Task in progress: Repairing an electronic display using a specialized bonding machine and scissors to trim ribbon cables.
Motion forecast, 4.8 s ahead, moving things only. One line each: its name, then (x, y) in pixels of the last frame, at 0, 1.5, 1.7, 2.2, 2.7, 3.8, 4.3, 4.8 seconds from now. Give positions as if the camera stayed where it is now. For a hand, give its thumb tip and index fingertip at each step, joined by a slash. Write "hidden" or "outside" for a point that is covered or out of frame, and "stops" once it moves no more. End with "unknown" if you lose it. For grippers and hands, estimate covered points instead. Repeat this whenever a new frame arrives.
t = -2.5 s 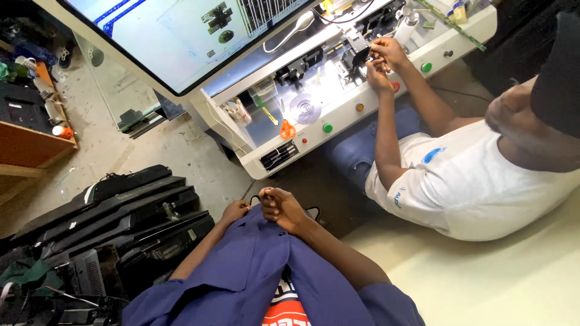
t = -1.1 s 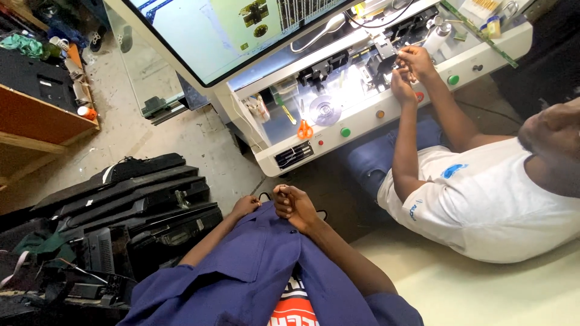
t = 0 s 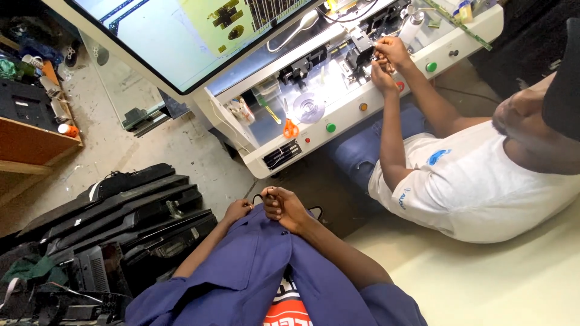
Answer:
right hand: (268, 192)/(262, 192) (268, 190)/(262, 190) (269, 190)/(264, 191) (269, 191)/(264, 191) (268, 191)/(262, 191) (267, 191)/(261, 191) (268, 190)/(263, 189) (266, 200)/(266, 208)

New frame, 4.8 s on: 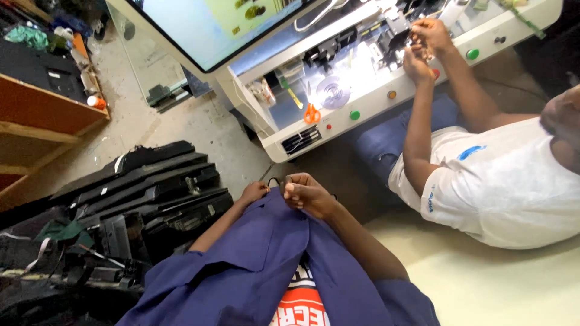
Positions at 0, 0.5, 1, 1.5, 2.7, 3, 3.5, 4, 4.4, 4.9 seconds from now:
orange-handled scissors with white cord: (311, 110) (311, 110) (311, 110) (311, 110) (309, 111) (313, 110) (314, 107) (309, 117) (309, 146) (295, 156)
left hand: (270, 190)/(270, 189) (276, 184)/(276, 183) (306, 142)/(303, 135) (310, 134)/(315, 117) (308, 121)/(308, 121) (308, 121)/(309, 123) (307, 118)/(305, 122) (302, 136)/(299, 137) (303, 165)/(298, 171) (292, 171)/(293, 173)
right hand: (286, 186)/(286, 194) (263, 206)/(263, 209) (269, 197)/(268, 202) (278, 186)/(278, 193) (280, 180)/(279, 186) (280, 180)/(278, 186) (280, 177)/(278, 183) (318, 152)/(311, 153) (317, 147)/(305, 147) (297, 156)/(292, 155)

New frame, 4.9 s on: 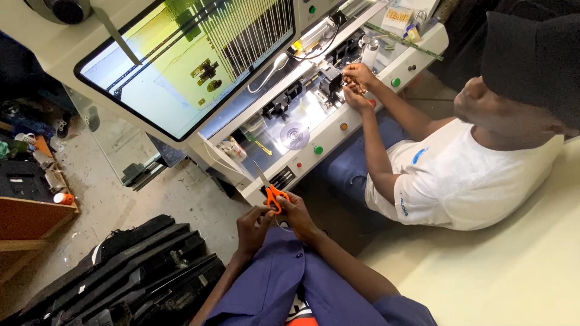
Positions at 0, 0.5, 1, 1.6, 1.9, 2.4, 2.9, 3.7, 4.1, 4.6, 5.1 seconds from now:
orange-handled scissors with white cord: (271, 192) (258, 208) (259, 210) (260, 208) (262, 208) (264, 208) (265, 208) (263, 207) (264, 207) (262, 209) (260, 209)
left hand: (273, 210)/(274, 212) (254, 201)/(257, 204) (256, 202)/(257, 208) (258, 202)/(259, 206) (260, 202)/(261, 206) (261, 202)/(261, 207) (262, 202)/(262, 207) (261, 202)/(261, 206) stops
right hand: (274, 196)/(270, 196) (262, 213)/(257, 208) (264, 212)/(259, 212) (265, 211)/(261, 211) (265, 211)/(261, 210) (265, 211)/(260, 209) (265, 211)/(260, 209) (265, 210)/(261, 209) (265, 210)/(260, 208) (264, 211)/(261, 211) (264, 212)/(260, 213)

